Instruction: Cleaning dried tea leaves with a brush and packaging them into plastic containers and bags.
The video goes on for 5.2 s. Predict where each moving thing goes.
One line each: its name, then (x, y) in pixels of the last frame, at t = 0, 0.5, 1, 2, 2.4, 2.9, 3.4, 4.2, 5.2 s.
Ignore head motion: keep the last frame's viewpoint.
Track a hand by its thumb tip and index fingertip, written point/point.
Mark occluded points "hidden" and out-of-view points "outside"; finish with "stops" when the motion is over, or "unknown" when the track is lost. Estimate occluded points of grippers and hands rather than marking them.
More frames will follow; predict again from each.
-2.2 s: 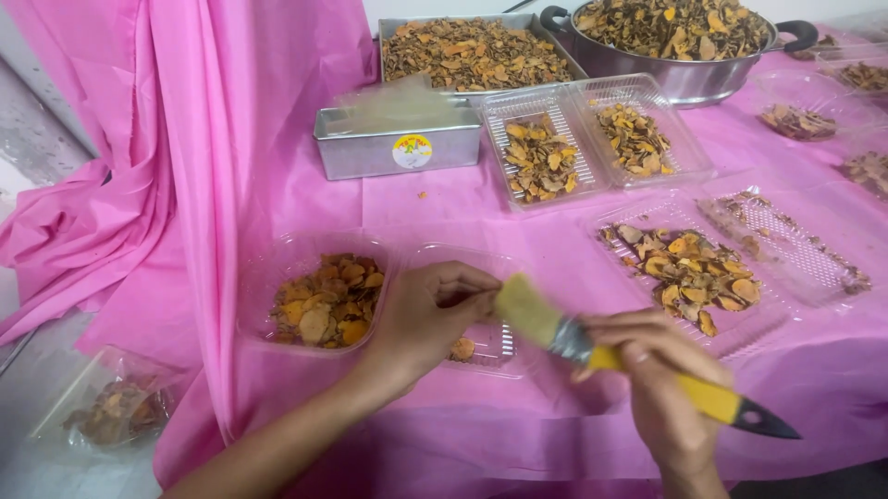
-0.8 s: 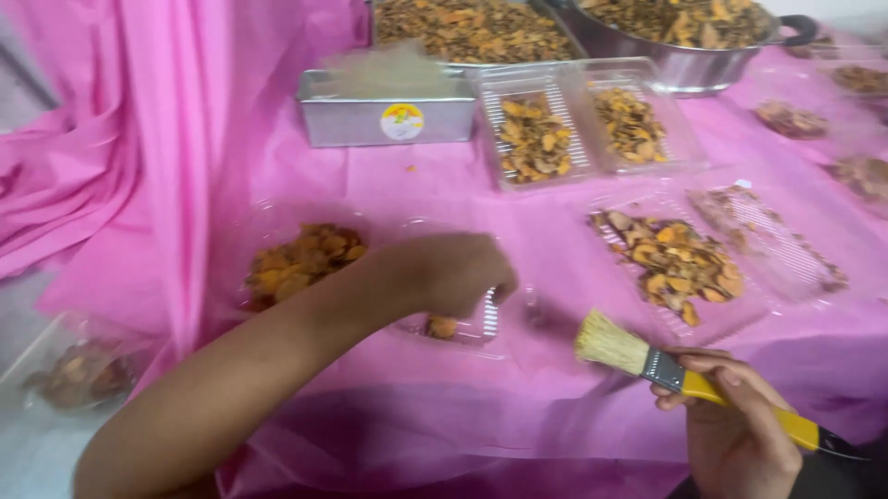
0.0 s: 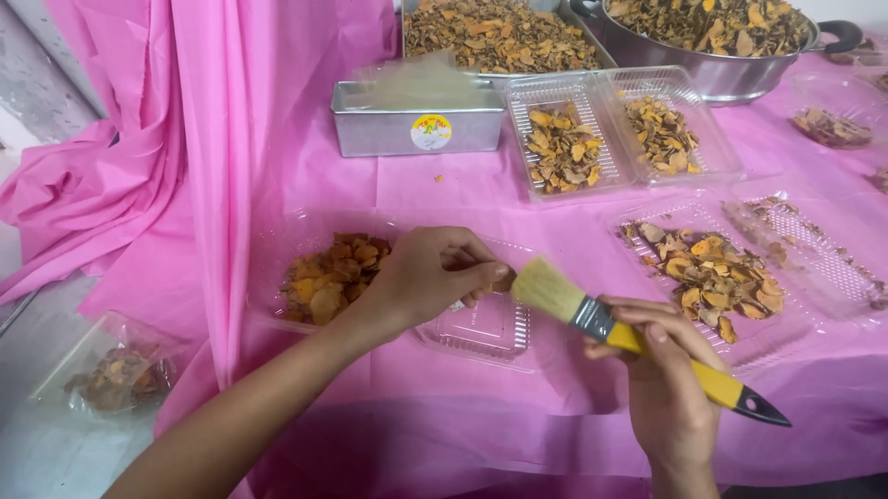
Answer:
yellow-handled paintbrush: (638, 341) (631, 368) (682, 353) (710, 417) (723, 421) (693, 406) (689, 377) (795, 450) outside
dried orange slice: (502, 280) (518, 276) (524, 282) (666, 238) hidden hidden hidden hidden hidden
tiny dried leaf fragment: hidden hidden hidden hidden hidden hidden (542, 304) (691, 235) hidden
left hand: (504, 272)/(499, 279) (516, 270)/(524, 267) (518, 284)/(529, 288) (686, 232)/(666, 238) (640, 226)/(623, 245) (424, 267)/(441, 286) (532, 316)/(538, 318) (690, 245)/(685, 255) (480, 233)/(470, 255)
right hand: (649, 334)/(620, 311) (613, 350)/(585, 340) (658, 330)/(629, 321) (690, 406)/(658, 389) (730, 420)/(695, 398) (707, 401)/(667, 382) (673, 360)/(649, 345) (777, 452)/(723, 427) outside

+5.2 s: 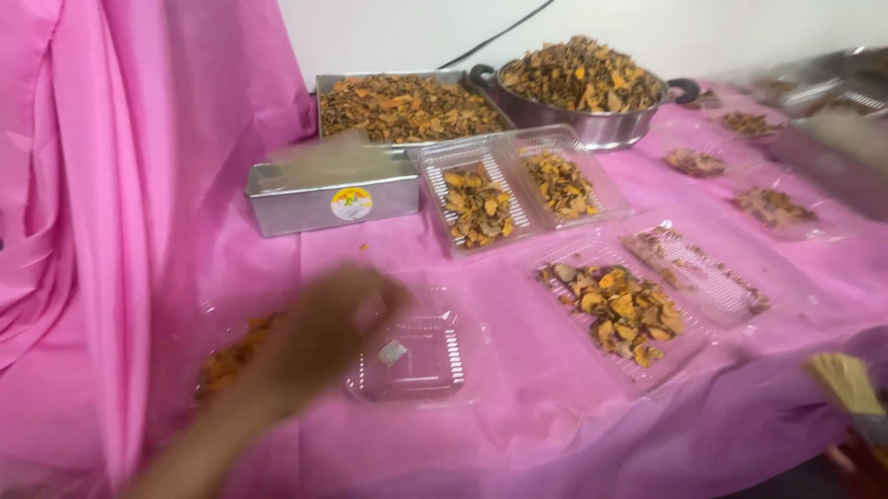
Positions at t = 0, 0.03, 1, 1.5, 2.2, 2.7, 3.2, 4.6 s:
yellow-handled paintbrush: (871, 427) (876, 434) (565, 358) (507, 314) stops
clear plastic bag: hidden hidden (310, 85) (457, 186) (442, 268) (444, 292) (452, 298) (463, 343)
left hand: (396, 295)/(392, 317) (378, 250)/(366, 283) (255, 109)/(252, 104) (400, 247)/(388, 229) (437, 321)/(433, 319) (446, 331)/(431, 324) (447, 335)/(425, 343) (471, 331)/(400, 256)
right hand: outside/(872, 399) outside/(877, 400) (581, 406)/(558, 364) (515, 309)/(499, 296) (475, 355)/(460, 286) (485, 380)/(464, 309) (492, 377)/(468, 322) (494, 382)/(502, 372)

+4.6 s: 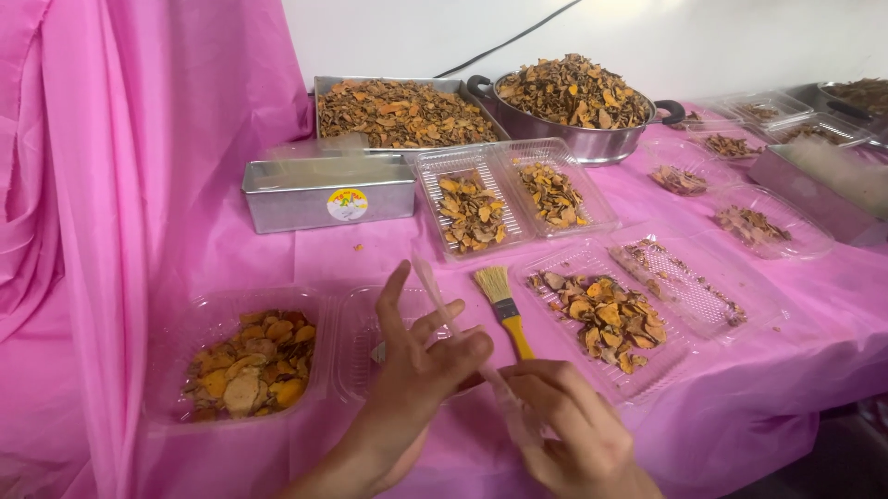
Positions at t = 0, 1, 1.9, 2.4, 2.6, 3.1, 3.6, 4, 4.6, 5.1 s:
clear plastic bag: (475, 353) (507, 336) (563, 350) (584, 392) (583, 397) (448, 360) (452, 332) (463, 282) (530, 282) (553, 267)
handful of dried orange slices: hidden hidden hidden hidden hidden hidden hidden (585, 312) (599, 266) (605, 263)
left hand: (486, 342)/(410, 265) (460, 320)/(444, 275) (471, 339)/(471, 338) (474, 365)/(475, 366) (472, 372)/(467, 323) (474, 444)/(502, 333) (486, 392)/(487, 301) (496, 324)/(499, 254) (564, 319)/(538, 249) (591, 306)/(566, 233)
right hand: (506, 394)/(515, 384) (559, 370)/(516, 340) (563, 396)/(589, 383) (738, 416)/(705, 400) (583, 309)/(602, 304) (452, 400)/(470, 392) (549, 356)/(537, 356) (587, 335)/(577, 296) (581, 259)/(594, 239) (607, 250)/(592, 233)

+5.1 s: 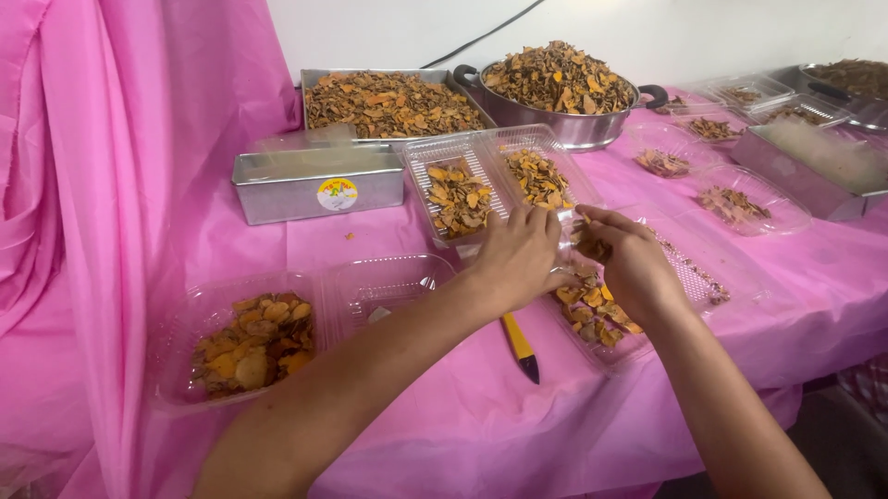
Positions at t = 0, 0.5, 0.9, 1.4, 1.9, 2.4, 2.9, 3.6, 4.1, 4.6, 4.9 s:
clear plastic bag: (541, 247) (545, 245) (548, 239) (545, 236) (535, 242) (542, 234) (503, 253) (502, 276) (540, 265) (543, 252) (543, 254)
handful of dried orange slices: (590, 241) (601, 234) (606, 225) (592, 228) (578, 240) hidden hidden hidden hidden hidden hidden
handful of dried orange slices: hidden hidden hidden hidden hidden hidden (577, 290) (587, 246) (585, 252) (597, 252) (593, 253)
left hand: (578, 283)/(552, 214) (594, 276)/(565, 203) (601, 262)/(568, 196) (586, 260)/(560, 200) (587, 267)/(554, 200) (575, 268)/(545, 198) (539, 285)/(508, 215) (541, 308)/(508, 241) (582, 295)/(550, 226) (582, 285)/(552, 218) (580, 276)/(563, 217)
right hand: (591, 228)/(577, 212) (608, 210)/(588, 199) (612, 209)/(601, 188) (601, 192)/(571, 215) (605, 201)/(595, 184) (593, 215)/(579, 196) (540, 287)/(548, 256) (568, 239)/(570, 228) (581, 219)/(573, 224) (587, 220)/(579, 207) (592, 228)/(580, 213)

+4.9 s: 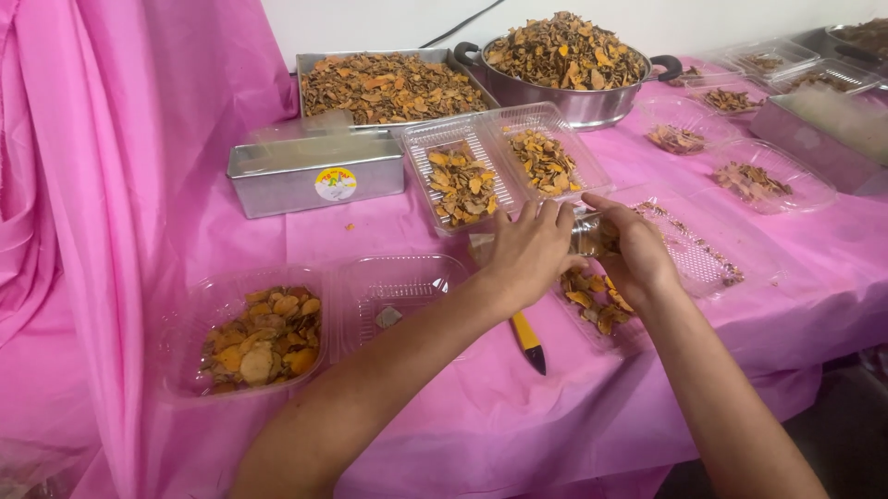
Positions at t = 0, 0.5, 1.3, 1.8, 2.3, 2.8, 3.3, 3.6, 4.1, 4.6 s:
clear plastic bag: (548, 241) (549, 243) (558, 244) (530, 179) (504, 126) (504, 125) (526, 187) (539, 208) (547, 239) (556, 245)
handful of dried orange slices: hidden hidden hidden (610, 299) (610, 299) (596, 305) (584, 309) (576, 302) (618, 251) (633, 202)
left hand: (588, 263)/(569, 201) (589, 274)/(572, 205) (599, 277)/(577, 201) (582, 203)/(560, 151) (544, 133)/(496, 70) (550, 142)/(493, 68) (571, 215)/(527, 122) (582, 245)/(547, 150) (591, 275)/(554, 183) (590, 288)/(556, 191)
right hand: (600, 213)/(587, 196) (594, 205)/(578, 198) (621, 192)/(581, 205) (683, 183)/(618, 195) (617, 338)/(596, 270) (611, 332)/(586, 279) (584, 342)/(542, 277) (580, 322)/(547, 293) (604, 266)/(601, 238) (625, 206)/(623, 183)

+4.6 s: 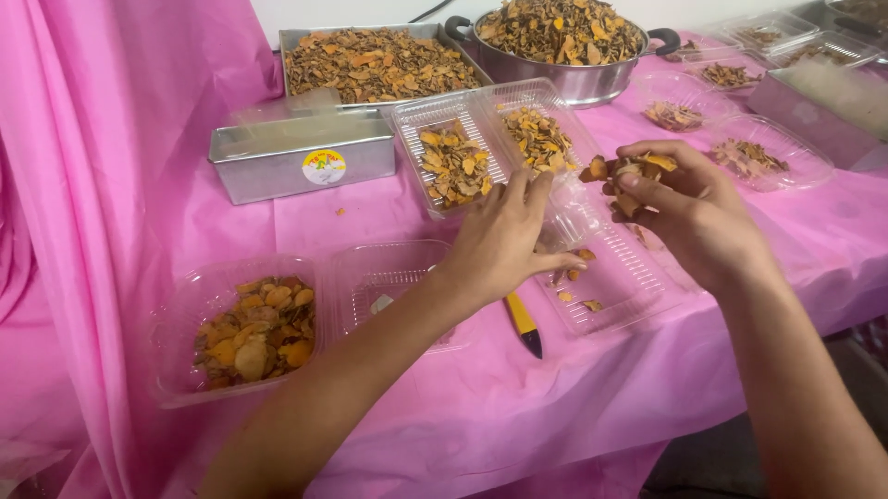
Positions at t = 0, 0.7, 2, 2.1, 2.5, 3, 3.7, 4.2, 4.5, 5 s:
handful of dried orange slices: (633, 179) (609, 180) (580, 180) (575, 184) (568, 203) (571, 186) (574, 174) stops
right hand: (623, 183)/(622, 159) (595, 175)/(587, 160) (582, 170)/(568, 154) (581, 172)/(565, 156) (581, 186)/(550, 175) (586, 178)/(561, 156) (583, 172)/(566, 144) (590, 176)/(572, 133) (575, 174)/(580, 125) (571, 174)/(568, 133)

